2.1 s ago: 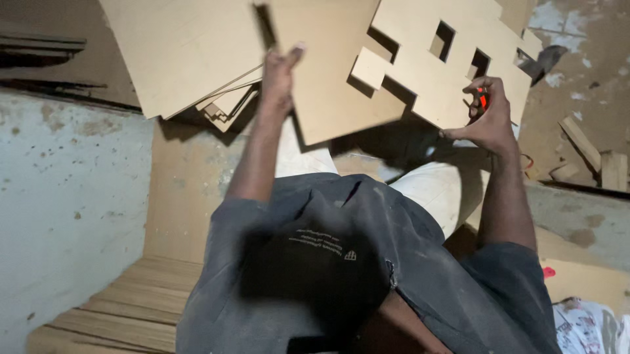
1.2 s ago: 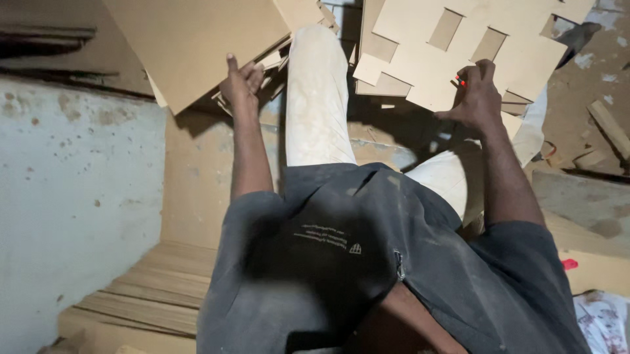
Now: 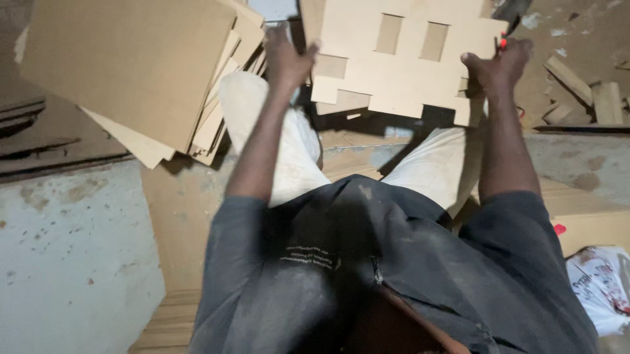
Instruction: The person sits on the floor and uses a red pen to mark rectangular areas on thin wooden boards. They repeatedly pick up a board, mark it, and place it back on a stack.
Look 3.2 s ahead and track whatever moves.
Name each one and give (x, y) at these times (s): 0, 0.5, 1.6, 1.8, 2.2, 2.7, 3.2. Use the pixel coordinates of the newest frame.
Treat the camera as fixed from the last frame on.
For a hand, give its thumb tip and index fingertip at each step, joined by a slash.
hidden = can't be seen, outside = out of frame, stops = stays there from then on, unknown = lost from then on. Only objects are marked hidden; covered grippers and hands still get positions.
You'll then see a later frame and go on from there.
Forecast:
red pen: (503, 42) (497, 18) (546, 72) (524, 69) (516, 66) (512, 63) (525, 45)
wooden template with rectangular cutouts: (408, 34) (398, 22) (424, 28) (416, 38) (423, 18) (423, 11) (419, 15)
plain thin wooden board: (389, 34) (395, 23) (421, 30) (415, 30) (421, 18) (420, 12) (416, 17)
left hand: (319, 40)/(282, 16) (328, 44)/(308, 29) (310, 32)/(276, 10) (309, 51)/(273, 25) (316, 35)/(299, 35) (323, 31)/(301, 6) (337, 47)/(295, 25)
right hand: (457, 48)/(492, 29) (447, 31)/(485, 10) (513, 52)/(540, 46) (512, 45)/(528, 43) (496, 36)/(518, 29) (491, 37)/(519, 35) (488, 45)/(516, 24)

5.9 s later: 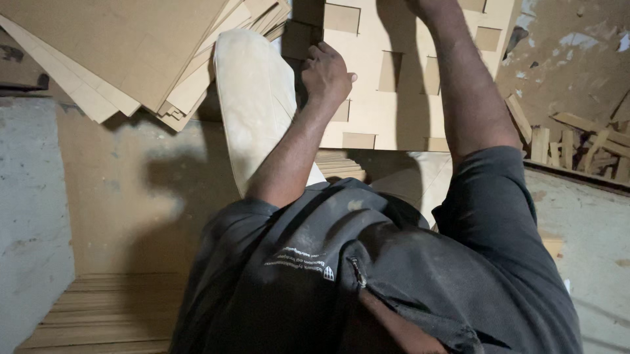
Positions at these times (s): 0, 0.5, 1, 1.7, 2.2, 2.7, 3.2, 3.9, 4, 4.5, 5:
red pen: hidden hidden hidden (367, 7) (370, 13) (370, 0) (351, 117) (352, 126) (361, 119) (372, 119) (365, 163)
left hand: (355, 77)/(317, 45) (355, 77)/(319, 49) (357, 77)/(318, 46) (357, 76)/(320, 50) (356, 76)/(319, 49) (355, 77)/(313, 41) (358, 78)/(319, 45) (357, 80)/(317, 46) (358, 80)/(316, 45) (358, 79)/(317, 36) (362, 72)/(360, 64)

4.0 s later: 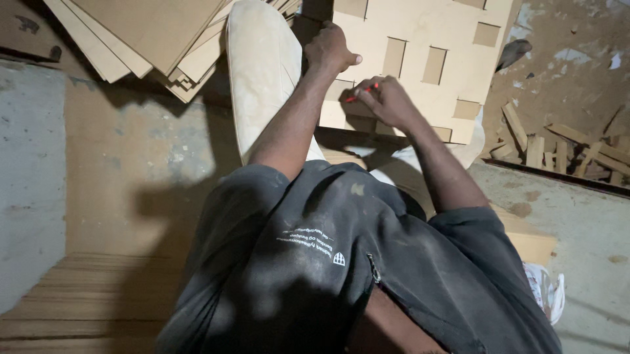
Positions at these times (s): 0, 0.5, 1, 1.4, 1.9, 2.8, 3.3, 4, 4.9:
red pen: (363, 92) (373, 94) (364, 137) (381, 130) (419, 91) (416, 48) (419, 72) (456, 57) (460, 63)
left hand: (362, 59)/(323, 24) (362, 59)/(325, 14) (366, 51)/(364, 43) (370, 50)/(371, 40) (375, 43)/(373, 41) (368, 48)/(370, 25) (368, 54)/(370, 27) (375, 73)/(404, 57) (390, 89)/(404, 55)
right hand: (355, 94)/(354, 94) (365, 94)/(364, 94) (359, 133)/(357, 131) (373, 125)/(367, 124) (419, 86)/(412, 84) (414, 47)/(409, 43) (417, 69)/(411, 73) (454, 55)/(448, 52) (460, 65)/(454, 62)

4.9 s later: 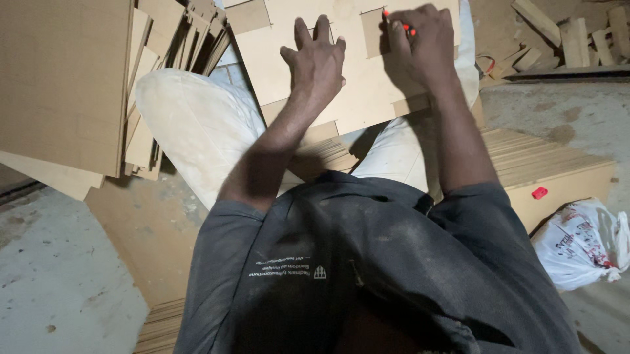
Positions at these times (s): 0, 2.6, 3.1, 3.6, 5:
red pen: (401, 25) hidden hidden hidden (414, 115)
left hand: (339, 83)/(336, 40) (337, 78)/(335, 36) (336, 81)/(334, 40) (333, 84)/(333, 45) (337, 89)/(335, 56)

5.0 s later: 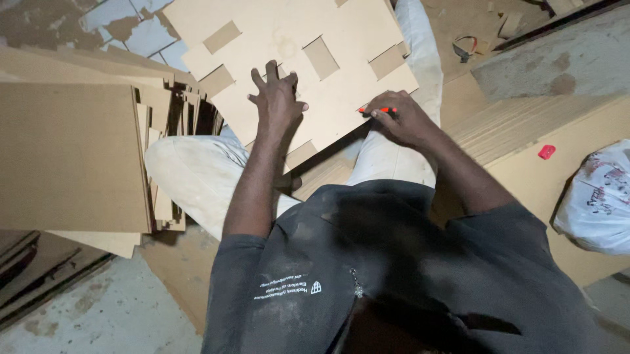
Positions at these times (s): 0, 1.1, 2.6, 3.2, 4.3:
red pen: (378, 110) (362, 103) (394, 90) (353, 84) outside
wooden template with rectangular cutouts: (290, 51) (290, 51) (332, 56) (313, 42) (288, 24)
plain thin wooden board: (290, 55) (290, 55) (209, 132) (80, 208) (50, 169)
left hand: (307, 110)/(296, 84) (298, 112)/(276, 84) (139, 152)/(149, 139) (97, 209)/(108, 197) (240, 64)/(220, 67)
right hand: (377, 108)/(374, 110) (362, 122)/(356, 98) (390, 137)/(375, 90) (360, 127)/(353, 91) (346, 8)/outside

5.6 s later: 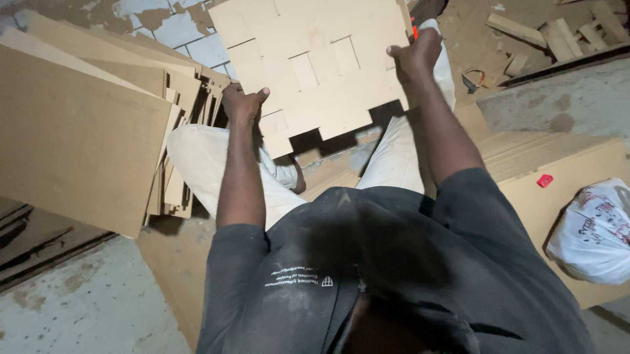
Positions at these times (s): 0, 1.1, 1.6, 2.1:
red pen: (414, 30) (450, 49) (439, 62) (433, 65)
wooden template with rectangular cutouts: (319, 51) (321, 48) (329, 54) (333, 46)
pale thin wooden board: (323, 44) (323, 56) (322, 56) (316, 59)
left hand: (270, 86)/(257, 84) (243, 66)/(206, 60) (250, 81)/(220, 85) (255, 85)/(239, 88)
right hand: (379, 41)/(409, 35) (409, 40)/(426, 30) (414, 41)/(427, 33) (407, 46)/(424, 37)

